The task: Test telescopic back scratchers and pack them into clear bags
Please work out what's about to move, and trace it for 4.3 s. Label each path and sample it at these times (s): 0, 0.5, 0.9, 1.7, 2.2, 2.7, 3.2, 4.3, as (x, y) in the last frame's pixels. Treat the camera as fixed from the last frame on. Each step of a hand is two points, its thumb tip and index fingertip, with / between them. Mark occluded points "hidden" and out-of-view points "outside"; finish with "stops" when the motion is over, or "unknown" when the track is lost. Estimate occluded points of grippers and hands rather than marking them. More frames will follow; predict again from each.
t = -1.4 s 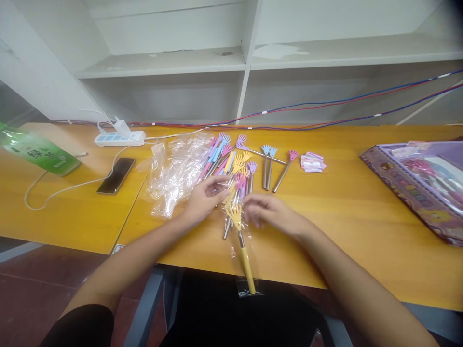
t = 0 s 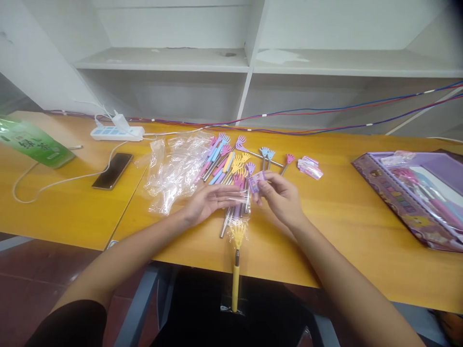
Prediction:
yellow back scratcher in a clear bag: (237, 262) (238, 260) (238, 261) (236, 257) (233, 255) (233, 253) (236, 258) (241, 251)
small pink label card: (256, 180) (245, 189) (240, 196) (236, 202) (236, 203) (236, 201) (239, 204) (235, 198)
left hand: (224, 183)/(240, 190) (220, 182)/(236, 187) (221, 183)/(237, 189) (222, 184)/(240, 185) (233, 197)/(237, 189) (229, 194)/(237, 192) (234, 204)/(233, 206) (232, 196)/(227, 189)
right hand: (258, 182)/(256, 185) (248, 190)/(254, 187) (245, 194)/(243, 192) (245, 196)/(244, 177) (243, 196)/(235, 195) (249, 199)/(239, 204) (240, 201)/(246, 206) (241, 197)/(248, 213)

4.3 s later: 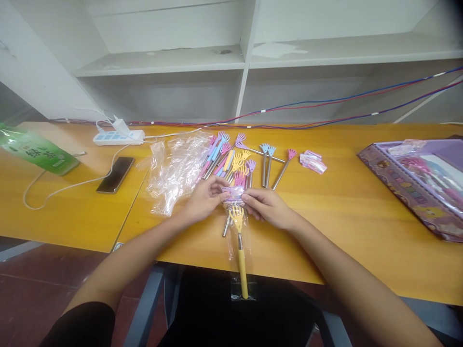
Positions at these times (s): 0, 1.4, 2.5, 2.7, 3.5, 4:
yellow back scratcher in a clear bag: (241, 250) hidden (440, 180) stops
small pink label card: (234, 197) hidden (400, 144) stops
pink telescopic back scratcher: hidden (235, 198) (235, 198) (235, 198) (226, 188) (227, 199)
left hand: (232, 195)/(228, 188) (225, 189)/(222, 189) (232, 218)/(238, 203) (227, 219)/(238, 207) (227, 209)/(229, 209) (233, 195)/(231, 194)

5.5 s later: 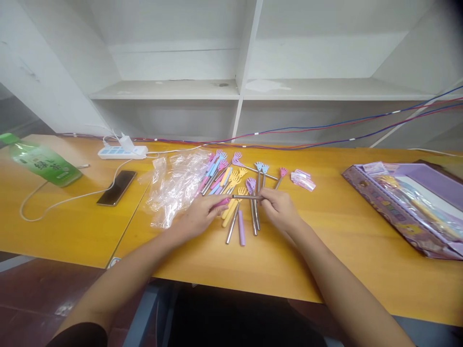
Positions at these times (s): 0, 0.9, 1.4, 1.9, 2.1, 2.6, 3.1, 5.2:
pink telescopic back scratcher: (242, 198) (243, 208) (242, 202) (237, 209) (236, 210) (233, 204) (239, 181) (241, 197)
left hand: (227, 205)/(232, 202) (225, 212)/(231, 206) (225, 207)/(224, 204) (224, 211)/(228, 206) (224, 212)/(230, 208) (225, 209)/(224, 213) (199, 171)/(193, 176) (213, 196)/(213, 198)
right hand: (263, 200)/(263, 206) (254, 205)/(250, 210) (251, 202)/(253, 205) (248, 211)/(243, 211) (246, 212)/(241, 213) (240, 208)/(240, 213) (289, 184)/(293, 195) (272, 198)/(269, 203)

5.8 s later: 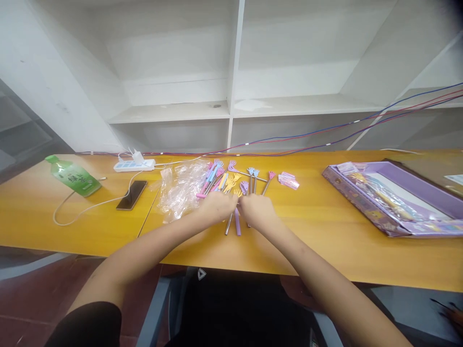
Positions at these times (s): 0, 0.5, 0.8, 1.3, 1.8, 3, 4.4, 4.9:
pink telescopic back scratcher: (238, 200) (242, 205) (255, 209) (260, 207) (248, 194) (237, 192) (252, 199) (240, 189)
left hand: (228, 203)/(228, 205) (178, 200)/(179, 201) (182, 204)/(182, 206) (184, 200)/(181, 202) (228, 196)/(234, 192) unknown
right hand: (241, 202)/(245, 208) (306, 207)/(312, 214) (327, 216)/(331, 222) (338, 215)/(341, 219) (265, 192)/(267, 197) (269, 197)/(269, 202) (330, 206)/(339, 214) (242, 184)/(245, 189)

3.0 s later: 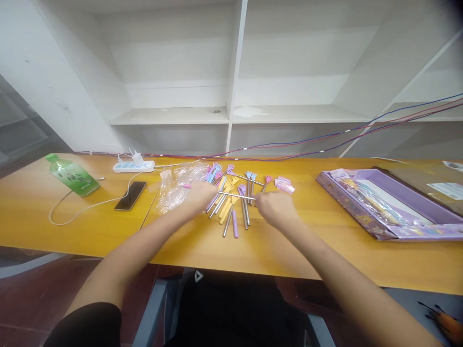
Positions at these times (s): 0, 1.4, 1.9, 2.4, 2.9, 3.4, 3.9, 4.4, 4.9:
pink telescopic back scratcher: (236, 196) (250, 203) (238, 193) (237, 196) (236, 203) (233, 196) (232, 195) (253, 205) (258, 200)
right hand: (266, 202)/(266, 206) (323, 211)/(332, 219) (241, 189)/(243, 194) (237, 196)/(240, 198) (247, 197)/(246, 195) (292, 187)/(291, 187) (250, 195)/(251, 182) (243, 196)/(252, 201) (248, 193)/(256, 201)

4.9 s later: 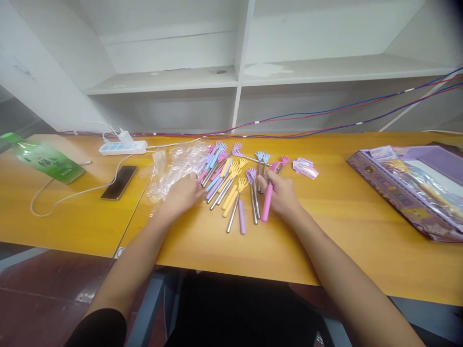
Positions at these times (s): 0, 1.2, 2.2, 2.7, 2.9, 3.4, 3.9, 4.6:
pink telescopic back scratcher: (271, 187) (265, 192) (258, 214) (253, 194) (227, 188) (259, 199) (248, 205) (278, 197)
empty clear plastic bag: (176, 175) (155, 143) (176, 171) (177, 168) (186, 171) (173, 161) (218, 161) (202, 177)
left hand: (201, 188)/(197, 183) (161, 148)/(164, 155) (174, 158)/(180, 159) (159, 153)/(164, 153) (168, 157)/(171, 156) (165, 151)/(179, 153) (227, 192)/(224, 178) (198, 170)/(210, 174)
right hand: (257, 178)/(268, 188) (251, 180)/(261, 189) (231, 208)/(233, 206) (231, 189)/(234, 186) (212, 189)/(212, 180) (231, 194)/(235, 193) (238, 197)/(231, 199) (262, 178)/(253, 179)

